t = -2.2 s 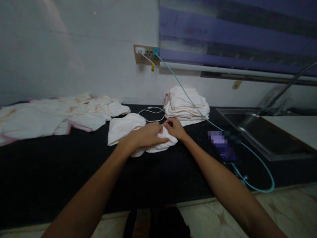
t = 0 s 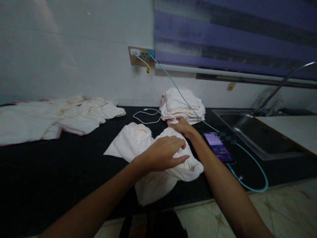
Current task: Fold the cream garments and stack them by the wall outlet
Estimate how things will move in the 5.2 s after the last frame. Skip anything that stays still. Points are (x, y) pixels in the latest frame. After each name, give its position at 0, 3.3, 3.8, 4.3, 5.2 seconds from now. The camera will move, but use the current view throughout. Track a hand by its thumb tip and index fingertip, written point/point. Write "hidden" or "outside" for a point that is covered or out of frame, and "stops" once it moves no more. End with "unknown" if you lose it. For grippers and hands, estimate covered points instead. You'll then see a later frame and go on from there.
cream garment with pink trim: (151, 147) (137, 139) (130, 124) (134, 126) (133, 139)
right hand: (168, 125)/(173, 119) (175, 120)/(175, 117) (175, 123)/(175, 112) (177, 122)/(175, 114) (174, 120)/(174, 109)

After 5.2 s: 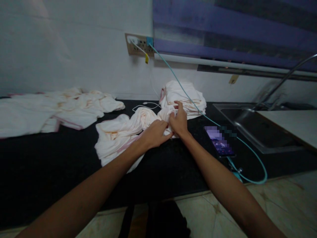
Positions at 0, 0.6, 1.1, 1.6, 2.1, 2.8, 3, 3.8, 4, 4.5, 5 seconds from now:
cream garment with pink trim: (133, 132) (136, 137) (141, 138) (140, 136) (143, 135) (139, 135) (139, 136) (141, 136) (142, 137) (143, 139) (144, 141)
left hand: (173, 133)/(168, 131) (176, 151)/(180, 143) (195, 167)/(194, 155) (196, 166)/(187, 149) (200, 181)/(198, 171) (184, 154)/(180, 145) (186, 157)/(179, 151) (180, 142)/(171, 142) (180, 145)/(175, 143) (185, 149)/(177, 150) (188, 175)/(180, 172)
right hand: (174, 114)/(174, 102) (170, 120)/(172, 120) (176, 125)/(181, 128) (176, 108)/(180, 121) (180, 118)/(185, 121) (175, 130)/(178, 126) (178, 132)/(178, 130) (180, 137)/(187, 126) (181, 138)/(187, 126) (184, 131)/(182, 124) (183, 131)/(189, 122)

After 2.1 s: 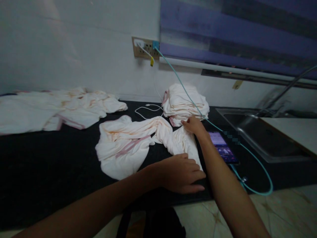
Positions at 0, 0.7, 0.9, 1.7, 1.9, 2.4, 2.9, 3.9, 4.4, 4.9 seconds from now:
cream garment with pink trim: (145, 138) (141, 138) (141, 138) (142, 138) (143, 139) (144, 141) (145, 144) (158, 143) (149, 144) (147, 146)
left hand: (203, 189)/(201, 178) (186, 159)/(182, 149) (188, 162)/(181, 155) (182, 146)/(173, 146) (182, 150)/(177, 147) (188, 155)/(179, 154) (190, 182)/(182, 179) (161, 130)/(157, 129) (190, 171)/(184, 166) (191, 186)/(187, 184)
right hand: (182, 122)/(187, 124) (177, 133)/(181, 129) (180, 135)/(180, 134) (182, 140)/(190, 130) (183, 142)/(189, 130) (186, 135)/(184, 128) (185, 134)/(191, 126) (181, 136)/(188, 126) (182, 135)/(186, 127) unknown

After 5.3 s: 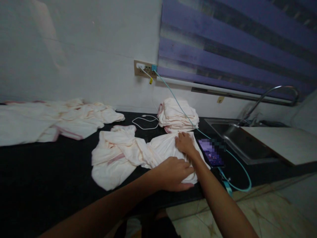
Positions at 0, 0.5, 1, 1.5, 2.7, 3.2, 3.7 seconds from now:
cream garment with pink trim: (147, 155) (145, 153) (143, 149) (152, 159) (151, 147) (127, 150) (127, 161)
left hand: (192, 186)/(188, 177) (192, 192)/(201, 191) (174, 156)/(169, 154) (155, 176)/(142, 179) (101, 131)/(106, 124) unknown

